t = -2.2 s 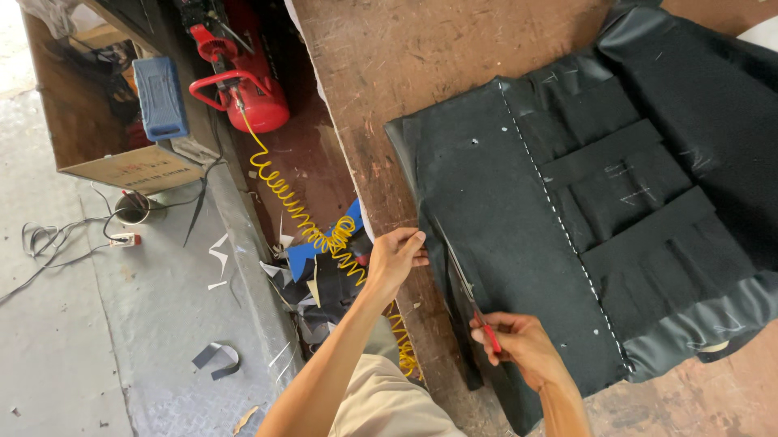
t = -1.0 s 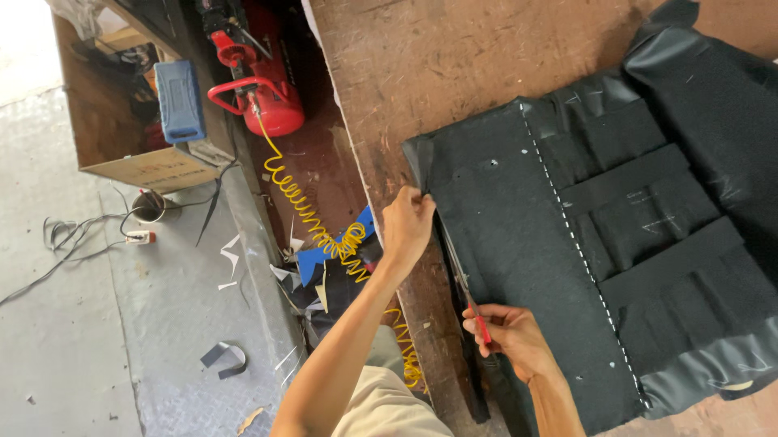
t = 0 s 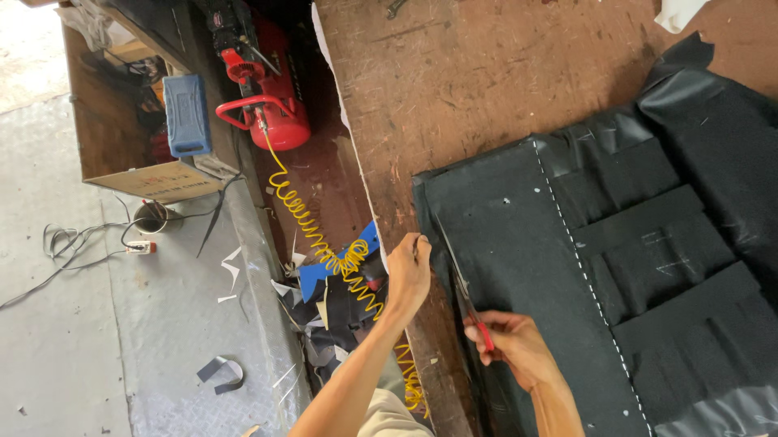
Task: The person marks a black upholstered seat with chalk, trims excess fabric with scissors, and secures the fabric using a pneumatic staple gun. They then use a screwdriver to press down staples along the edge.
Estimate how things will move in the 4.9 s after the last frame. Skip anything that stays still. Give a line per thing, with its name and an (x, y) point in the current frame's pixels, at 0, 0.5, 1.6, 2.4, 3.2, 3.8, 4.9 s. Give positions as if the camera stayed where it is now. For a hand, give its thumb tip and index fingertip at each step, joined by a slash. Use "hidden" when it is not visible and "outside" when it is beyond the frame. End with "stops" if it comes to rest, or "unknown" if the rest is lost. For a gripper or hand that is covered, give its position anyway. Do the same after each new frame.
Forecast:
red-handled scissors: (466, 291) (457, 261) outside outside outside stops
black upholstered seat: (620, 267) (619, 260) (633, 296) (616, 287) (620, 293) (608, 288) (621, 294)
black fabric offcut strip: (459, 340) (450, 312) (217, 247) hidden hidden hidden hidden
left hand: (423, 236)/(423, 241) (424, 239)/(424, 247) (165, 177)/(154, 173) outside outside outside outside
right hand: (469, 328)/(467, 325) (460, 300)/(458, 298) outside outside outside outside outside

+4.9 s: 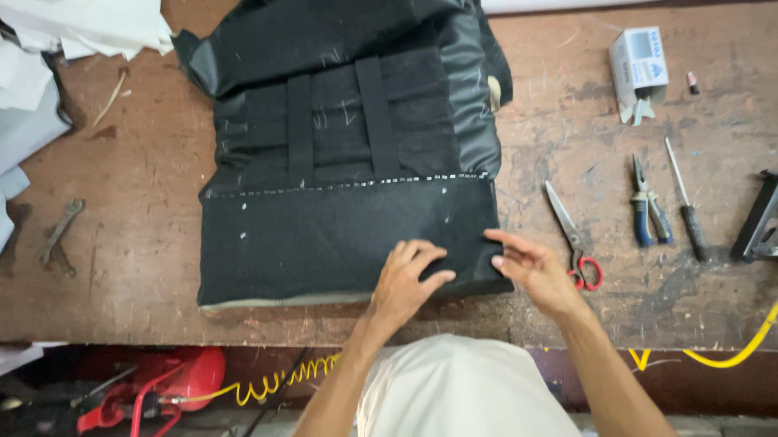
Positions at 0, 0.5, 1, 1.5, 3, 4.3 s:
left hand: (451, 276)/(442, 254) (419, 270)/(429, 244) (404, 262)/(415, 249) (364, 258)/(374, 240) (317, 250)/(327, 238) (328, 290)/(340, 275)
right hand: (492, 265)/(485, 236) (500, 241)/(494, 215) (448, 260)/(442, 234) (428, 264)/(420, 249) (361, 237)/(344, 230) (380, 285)/(365, 279)

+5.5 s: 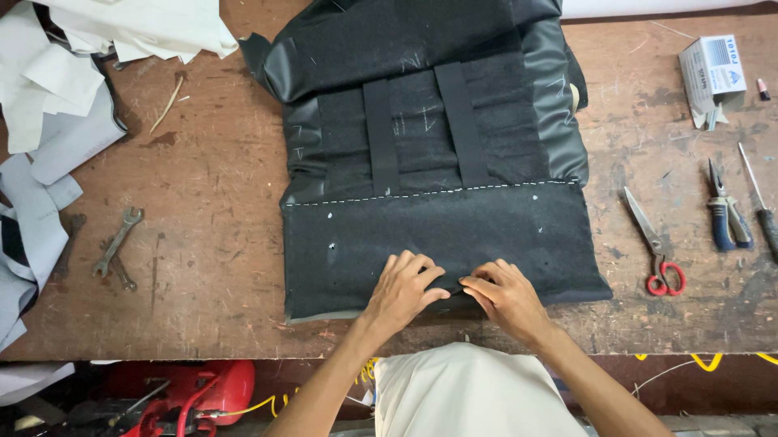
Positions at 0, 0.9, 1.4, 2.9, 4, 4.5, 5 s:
black upholstered seat: (432, 158) (437, 155) (431, 162) (433, 165) (438, 155) (445, 144) (460, 165)
left hand: (446, 296)/(442, 273) (442, 282)/(441, 262) (433, 278)/(438, 274) (414, 305)/(430, 285) (486, 291)/(496, 261) (473, 300)/(490, 269) (474, 302)/(486, 270)
right hand: (468, 293)/(462, 282) (462, 274)/(459, 269) (458, 288)/(454, 271) (483, 306)/(456, 288) (533, 286)/(515, 256) outside outside

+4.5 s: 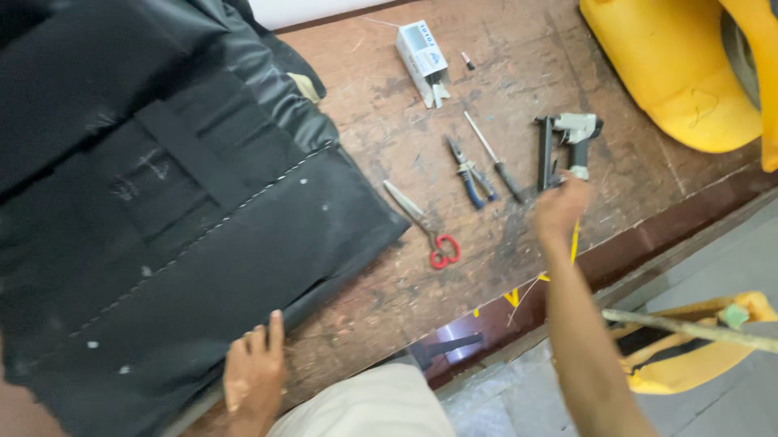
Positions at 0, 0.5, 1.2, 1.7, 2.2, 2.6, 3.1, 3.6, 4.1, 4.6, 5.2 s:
black upholstered seat: (164, 200) (192, 218) (188, 219) (196, 231) (205, 241) (205, 243) (211, 245) (206, 244) (213, 243) (205, 244) (199, 234)
pneumatic staple gun: (570, 146) (536, 182) (473, 298) (270, 363) (270, 341) (248, 340) (252, 342) (249, 340) (239, 347) (242, 349) (495, 266)
left hand: (271, 350)/(276, 311) (270, 353)/(267, 316) (273, 352)/(275, 317) (273, 348)/(275, 319) (273, 342)/(278, 318) (270, 341)/(271, 319) (274, 342)/(273, 319) (267, 344)/(266, 319) (272, 351)/(271, 341) (264, 357)/(263, 347) (139, 434)/outside
right hand: (557, 182)/(563, 160) (543, 190)/(557, 189) (503, 341)/(505, 305) (344, 382)/(346, 351) (336, 364)/(335, 346) (321, 362)/(315, 348) (322, 371)/(317, 354) (319, 371)/(314, 351) (312, 379)/(305, 358) (312, 381)/(308, 361) (502, 263)/(516, 257)

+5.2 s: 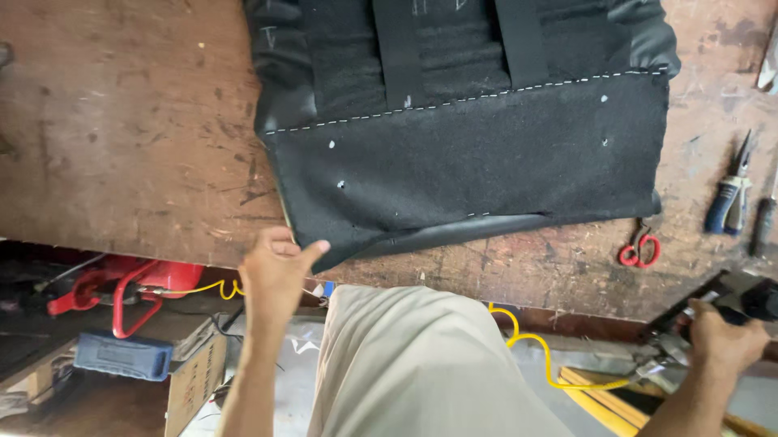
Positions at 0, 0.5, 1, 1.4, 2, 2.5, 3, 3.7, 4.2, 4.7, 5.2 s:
black upholstered seat: (462, 91) (478, 88) (470, 78) (466, 82) (447, 89) (449, 93) (451, 96) (451, 107) (448, 103) (449, 107) (449, 94)
pneumatic staple gun: (717, 310) (691, 306) (666, 319) (624, 316) (481, 279) (475, 275) (472, 283) (454, 277) (437, 282) (437, 281) (488, 300)
left hand: (326, 245)/(287, 233) (308, 216)/(300, 201) (306, 246)/(297, 256) (318, 238)/(312, 248) (318, 244)/(292, 239) (319, 246)/(293, 246) (319, 246)/(296, 248) (322, 249)/(297, 250) (321, 248)/(296, 250) (322, 248)/(297, 248) (314, 243)/(294, 235)
right hand: (693, 301)/(714, 305) (686, 286)/(685, 297) (647, 314)/(653, 325) (583, 331)/(595, 325) (464, 308)/(468, 285) (457, 302)/(458, 284) (453, 309)/(454, 287) (438, 301)/(443, 289) (425, 311)/(425, 288) (423, 307)/(426, 297) (465, 326)/(468, 302)

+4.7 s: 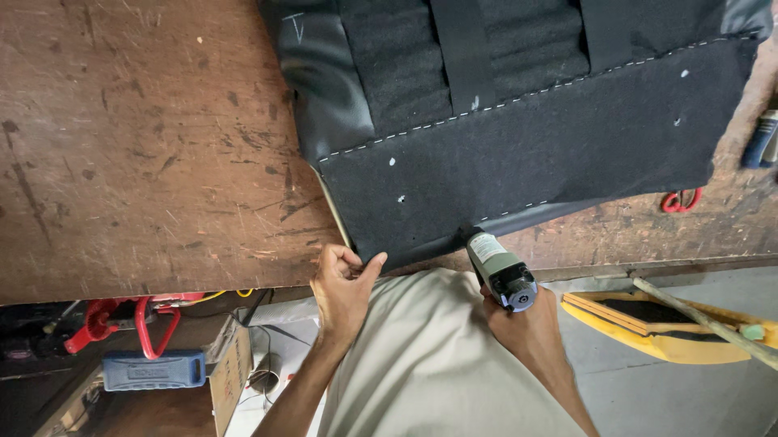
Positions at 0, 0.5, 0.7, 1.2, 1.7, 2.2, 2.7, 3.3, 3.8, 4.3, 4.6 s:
black upholstered seat: (508, 87) (516, 75) (516, 70) (567, 83) (547, 89) (549, 92) (543, 96) (546, 103) (539, 111) (536, 116) (530, 121)
pneumatic staple gun: (500, 269) (564, 288) (574, 287) (575, 283) (546, 277) (548, 281) (537, 285) (539, 284) (518, 295) (511, 307) (500, 301)
left hand: (381, 256)/(355, 261) (379, 256)/(357, 252) (389, 258)/(374, 261) (434, 261)/(419, 272) (436, 261)/(420, 269) (438, 264)/(421, 273) stops
right hand: (491, 298)/(490, 286) (544, 316)/(542, 291) (559, 316)/(557, 290) (564, 310)/(558, 284) (537, 306)/(529, 286) (536, 310)/(529, 288) (528, 313)/(520, 294) (525, 310)/(519, 296) (513, 324)/(504, 303) (504, 340)/(495, 315) (491, 330)/(484, 316)

